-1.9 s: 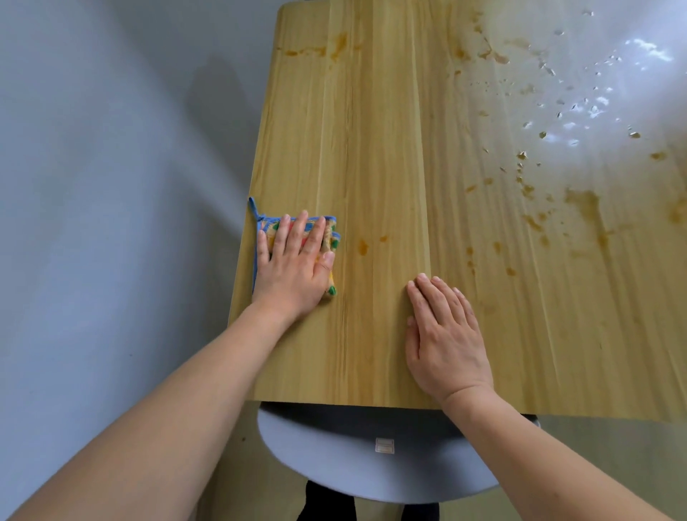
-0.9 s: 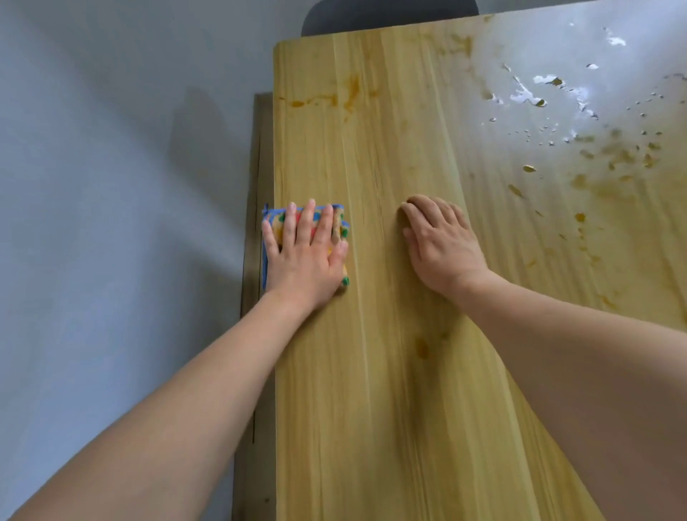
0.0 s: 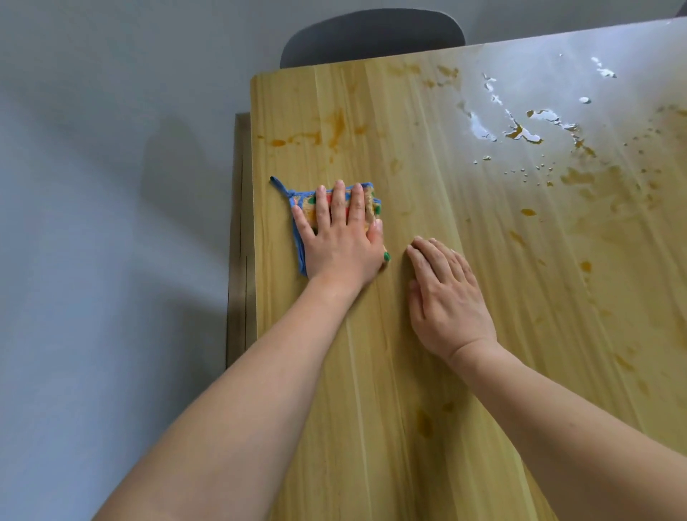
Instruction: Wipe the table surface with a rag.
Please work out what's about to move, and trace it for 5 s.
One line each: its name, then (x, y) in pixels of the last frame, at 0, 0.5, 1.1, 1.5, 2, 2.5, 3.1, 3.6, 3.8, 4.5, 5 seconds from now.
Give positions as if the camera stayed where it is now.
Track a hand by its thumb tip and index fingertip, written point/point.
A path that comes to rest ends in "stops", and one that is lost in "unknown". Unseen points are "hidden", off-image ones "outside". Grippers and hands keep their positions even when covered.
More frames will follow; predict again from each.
polka-dot rag with blue trim: (338, 228) (311, 260) (321, 248) (327, 199) (281, 108) (282, 113) (304, 123) (334, 118) (341, 144) (379, 101) (389, 117)
left hand: (374, 219)/(353, 184) (348, 250)/(327, 210) (354, 238)/(330, 202) (357, 192)/(341, 159) (306, 99)/(295, 73) (309, 107)/(296, 77) (331, 117)/(316, 87) (361, 109)/(346, 79) (369, 138)/(357, 102) (405, 90)/(389, 62) (418, 113)/(416, 83)
right hand: (417, 283)/(414, 249) (415, 282)/(413, 249) (403, 190)/(406, 185) (397, 165)/(403, 148) (397, 160)/(404, 145) (397, 159)/(404, 147) (396, 160)/(402, 147) (399, 161)/(403, 147) (400, 162)/(408, 146) (408, 162)/(423, 148) (410, 161)/(429, 154)

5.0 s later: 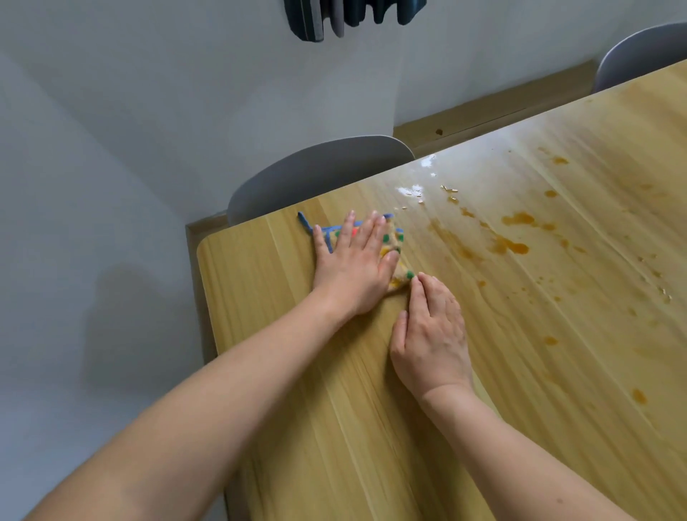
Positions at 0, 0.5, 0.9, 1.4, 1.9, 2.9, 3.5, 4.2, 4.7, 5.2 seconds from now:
polka-dot rag with blue trim: (362, 257) (330, 233) (391, 369) (374, 274) (433, 392) (473, 505) (507, 513) outside outside outside
left hand: (393, 250)/(380, 215) (357, 222)/(333, 194) (428, 362)/(391, 313) (407, 261)/(379, 228) (474, 377)/(432, 326) (512, 487)/(458, 422) (553, 497)/(499, 425) outside/(478, 458) outside outside
right hand: (404, 315)/(418, 290) (456, 405)/(436, 295) (466, 410)/(439, 298) (471, 412)/(440, 296) (558, 472)/(492, 361) (555, 460)/(492, 359) (553, 461)/(495, 360) (572, 494)/(521, 416) outside outside

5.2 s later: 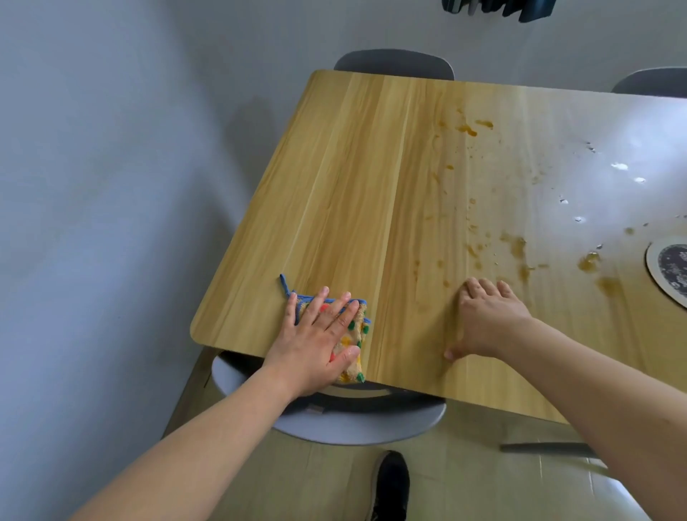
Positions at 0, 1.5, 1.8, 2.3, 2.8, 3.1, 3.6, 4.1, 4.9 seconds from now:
polka-dot rag with blue trim: (328, 339) (412, 343) (427, 316) (434, 277) (431, 238) (417, 225) (424, 228) (423, 238) (431, 186)
left hand: (356, 342)/(352, 296) (452, 339)/(428, 304) (463, 313)/(443, 277) (464, 276)/(452, 239) (458, 234)/(444, 203) (437, 214)/(417, 188) (460, 239)/(431, 203) (455, 223)/(412, 205) (467, 172)/(424, 160)
right hand: (440, 354)/(461, 280) (492, 264)/(490, 244) (507, 216)/(505, 211) (515, 195)/(518, 181) (501, 185)/(505, 176) (501, 184)/(506, 175) (502, 185)/(504, 177) stops

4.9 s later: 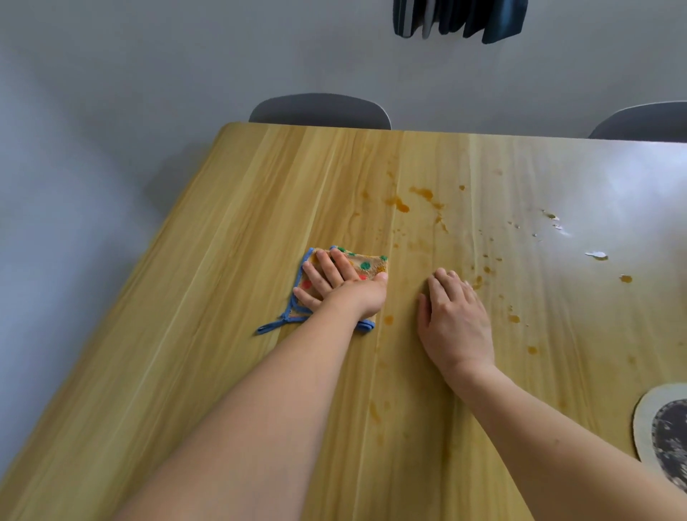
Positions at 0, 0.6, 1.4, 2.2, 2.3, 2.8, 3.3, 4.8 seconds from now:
polka-dot rag with blue trim: (338, 288) (347, 228) (350, 222) (358, 157) (358, 152) (376, 145) (412, 146) (411, 164)
left hand: (384, 270)/(332, 250) (388, 212)/(340, 198) (380, 205)/(343, 189) (384, 140)/(350, 132) (385, 134)/(351, 127) (404, 145)/(388, 121) (424, 147)/(424, 119) (440, 147)/(432, 125)
right hand: (426, 297)/(435, 279) (440, 264)/(443, 262) (446, 156)/(448, 147) (441, 156)/(446, 143) (441, 156)/(447, 142) (449, 156)/(446, 135) (452, 148)/(446, 138) (462, 154)/(468, 136)

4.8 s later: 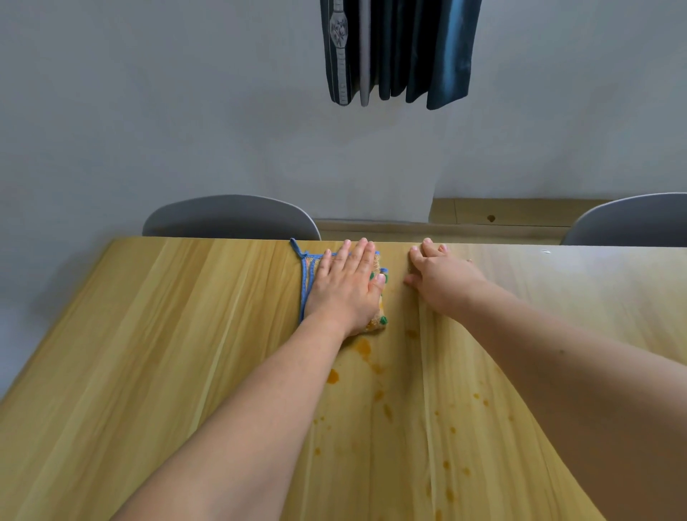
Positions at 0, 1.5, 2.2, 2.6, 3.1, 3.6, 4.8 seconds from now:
polka-dot rag with blue trim: (343, 292) (332, 382) (322, 464) (326, 461) (322, 506) outside outside
left hand: (377, 271)/(366, 238) (374, 360)/(364, 314) (366, 440)/(350, 377) (349, 421)/(314, 370) (350, 469)/(315, 409) outside/(308, 469) outside
right hand: (407, 274)/(414, 245) (417, 393)/(423, 326) (423, 402)/(429, 347) (427, 398)/(427, 342) (425, 400)/(421, 354) outside outside

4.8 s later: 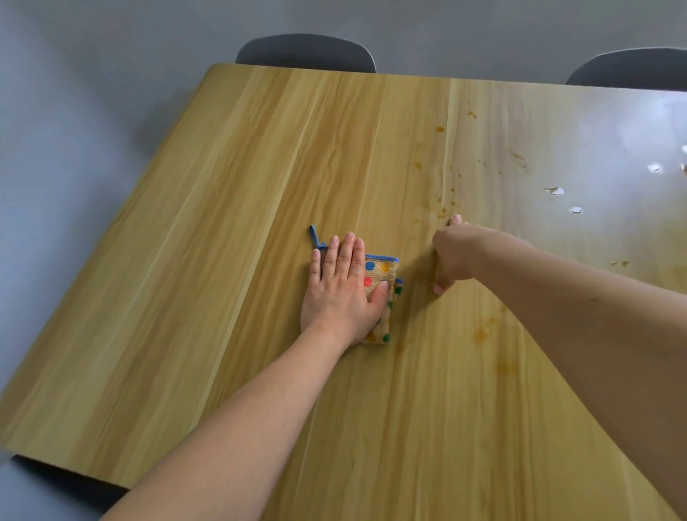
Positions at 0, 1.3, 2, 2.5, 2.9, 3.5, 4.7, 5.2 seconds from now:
polka-dot rag with blue trim: (353, 295) (311, 473) (373, 493) (383, 471) (393, 402) (406, 316) (413, 211) (415, 172)
left hand: (382, 278)/(353, 234) (344, 453)/(311, 384) (415, 471)/(372, 400) (424, 447)/(381, 380) (428, 375)/(388, 318) (433, 294)/(396, 249) (437, 190)/(405, 156) (437, 152)/(411, 120)
right hand: (432, 291)/(445, 235) (428, 394)/(435, 337) (447, 389)/(467, 315) (457, 373)/(475, 323) (486, 299)/(489, 278) (498, 226)/(504, 212) (508, 139)/(512, 126) (525, 119)/(526, 113)

